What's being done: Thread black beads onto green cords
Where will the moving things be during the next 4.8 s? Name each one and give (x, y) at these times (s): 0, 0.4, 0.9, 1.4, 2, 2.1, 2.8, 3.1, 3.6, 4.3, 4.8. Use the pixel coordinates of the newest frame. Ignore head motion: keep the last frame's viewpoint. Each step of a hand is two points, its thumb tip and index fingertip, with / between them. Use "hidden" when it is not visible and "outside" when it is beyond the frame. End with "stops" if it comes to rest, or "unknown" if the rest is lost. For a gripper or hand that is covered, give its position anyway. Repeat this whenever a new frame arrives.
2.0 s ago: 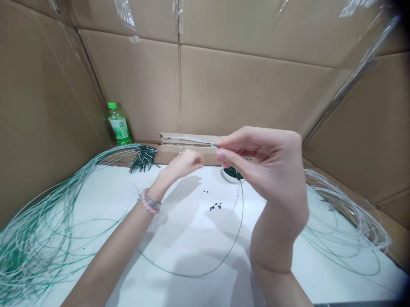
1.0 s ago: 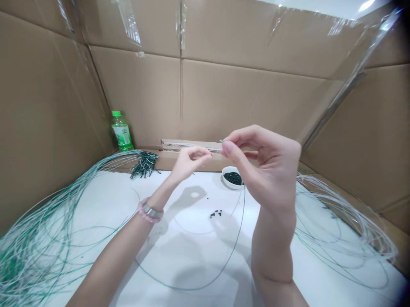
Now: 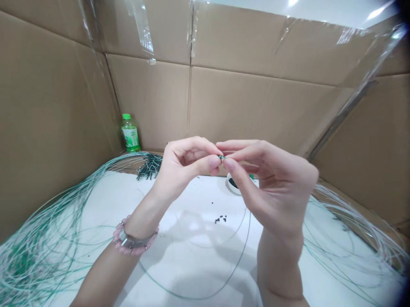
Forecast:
thin green cords: (245, 247) (249, 248) (249, 248) (252, 247) (253, 248) (253, 247) (253, 247) (249, 248) stops
small black bead: (221, 158) (222, 166) (222, 169) (219, 166) (217, 163) (217, 162) (219, 165) (220, 166) (221, 169) stops
left hand: (221, 160)/(221, 157) (222, 169)/(227, 167) (219, 171)/(229, 171) (218, 166)/(228, 168) (216, 163)/(224, 167) (217, 161)/(224, 167) (220, 165)/(227, 170) (220, 166)/(224, 166) (220, 168)/(225, 171) (220, 169)/(228, 172) (220, 171)/(228, 173)
right hand: (226, 166)/(225, 167) (231, 175)/(226, 176) (231, 180)/(227, 182) (240, 182)/(239, 190) (240, 185)/(245, 200) (242, 184)/(245, 201) (235, 179)/(244, 193) (239, 173)/(243, 182) (230, 178)/(229, 178) (231, 174)/(230, 182) (234, 174)/(229, 178)

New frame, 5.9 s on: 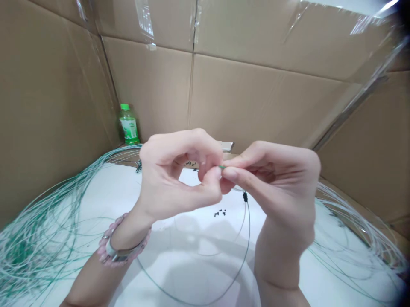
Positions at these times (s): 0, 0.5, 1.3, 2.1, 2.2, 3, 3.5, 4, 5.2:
thin green cords: (248, 243) (259, 243) (260, 243) (259, 243) (259, 243) (251, 242) (249, 242) (254, 243) (243, 243)
left hand: (215, 168)/(226, 179) (229, 159)/(235, 153) (233, 161)/(244, 154) (238, 161)/(244, 156) (236, 161)/(243, 157) (230, 162)/(246, 154) (221, 160)/(238, 150) (222, 157)/(237, 153) (226, 151)/(228, 157)
right hand: (220, 178)/(227, 178) (242, 160)/(242, 164) (237, 166)/(238, 167) (238, 169)/(239, 171) (238, 168)/(239, 171) (234, 168)/(243, 164) (234, 166)/(237, 155) (239, 162)/(232, 164) (231, 165)/(230, 162)

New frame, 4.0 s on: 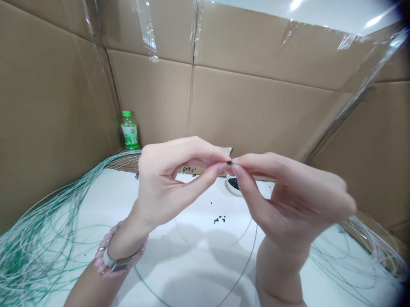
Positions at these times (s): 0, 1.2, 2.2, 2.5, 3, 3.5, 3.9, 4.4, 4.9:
thin green cords: (252, 247) (243, 249) (250, 252) (258, 252) (261, 259) (265, 260) (262, 243) (246, 236) (249, 238)
small black bead: (229, 162) hidden (256, 193) (261, 192) (264, 189) hidden hidden hidden hidden
small black bead: (211, 203) (211, 203) (211, 203) (215, 203) (219, 204) (237, 184) (222, 145) (212, 153) (224, 162)
left hand: (221, 165)/(235, 161) (225, 159)/(227, 164) (211, 189)/(207, 188) (212, 206)/(210, 203) (214, 199)/(214, 200) (221, 175)/(219, 177) (219, 147)/(222, 150) (209, 150)/(221, 150) (218, 163)/(234, 160)
right hand: (237, 169)/(230, 172) (230, 172)/(229, 170) (239, 163)/(245, 163) (241, 161)/(247, 170) (246, 155)/(251, 167) (248, 154)/(251, 157) (237, 163)/(239, 167) (229, 160)/(232, 174) (228, 160)/(230, 172)

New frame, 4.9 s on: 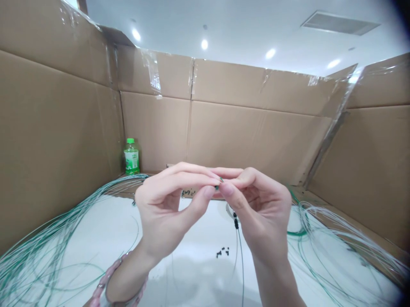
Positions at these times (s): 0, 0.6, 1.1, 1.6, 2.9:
thin green cords: (243, 267) (249, 269) (251, 269) (251, 271) (245, 273)
left hand: (212, 188)/(224, 186) (214, 176)/(225, 179) (215, 178)/(226, 180) (215, 177)/(226, 178) (218, 184)/(227, 184)
right hand: (220, 186)/(222, 197) (222, 189)/(223, 187) (220, 194)/(221, 188) (222, 192)/(222, 186) (225, 192)/(223, 191)

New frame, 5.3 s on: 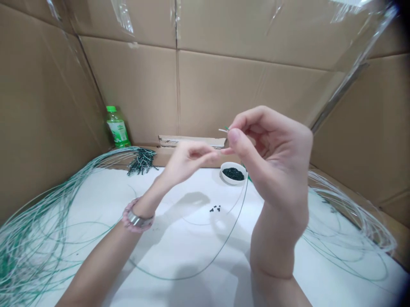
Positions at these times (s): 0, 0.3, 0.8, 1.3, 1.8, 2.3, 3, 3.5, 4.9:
thin green cords: (227, 238) (227, 235) (229, 236) (228, 236) (221, 236) (220, 237) (218, 237) (219, 237) (240, 239)
small black bead: hidden (201, 138) (204, 141) (207, 144) (199, 132) (200, 135) (196, 132) (204, 139) hidden
right hand: (229, 131)/(228, 138) (214, 145)/(213, 145) (212, 155)/(211, 152) (207, 152)/(206, 153) (201, 139)/(204, 142) (203, 132)/(204, 141) (206, 144)/(205, 146) (208, 147)/(203, 147) (223, 136)/(223, 145)

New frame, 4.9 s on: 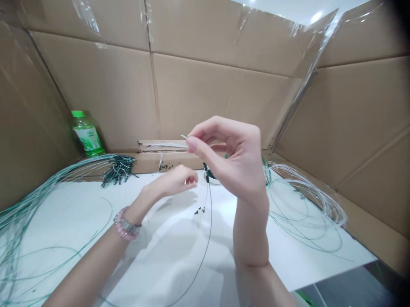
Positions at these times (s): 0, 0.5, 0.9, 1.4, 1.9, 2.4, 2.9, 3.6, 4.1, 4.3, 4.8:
thin green cords: (209, 240) (209, 238) (207, 241) (209, 242) (196, 243) (195, 241) (192, 242) (189, 244) (190, 244) (190, 243) (196, 242)
small black bead: (195, 213) (195, 213) (192, 208) (182, 195) hidden (147, 143) (158, 142) (160, 144) (164, 146) (166, 146) hidden
left hand: (201, 181)/(195, 185) (194, 212)/(196, 210) (194, 211)/(196, 210) (199, 181)/(196, 184) (170, 145)/(170, 148) (171, 146)/(172, 148) (175, 146)/(177, 144) (179, 146)/(179, 146) (183, 149)/(185, 148) (179, 151)/(186, 149) (172, 150)/(178, 154)
right hand: (192, 139)/(191, 148) (189, 143)/(192, 150) (190, 143)/(191, 150) (192, 143)/(193, 149) (182, 153)/(180, 155) (182, 157)/(178, 156) (182, 152)/(176, 158) (187, 157)/(175, 156) (188, 155)/(176, 158) (188, 152)/(181, 159) (190, 161)/(187, 166)

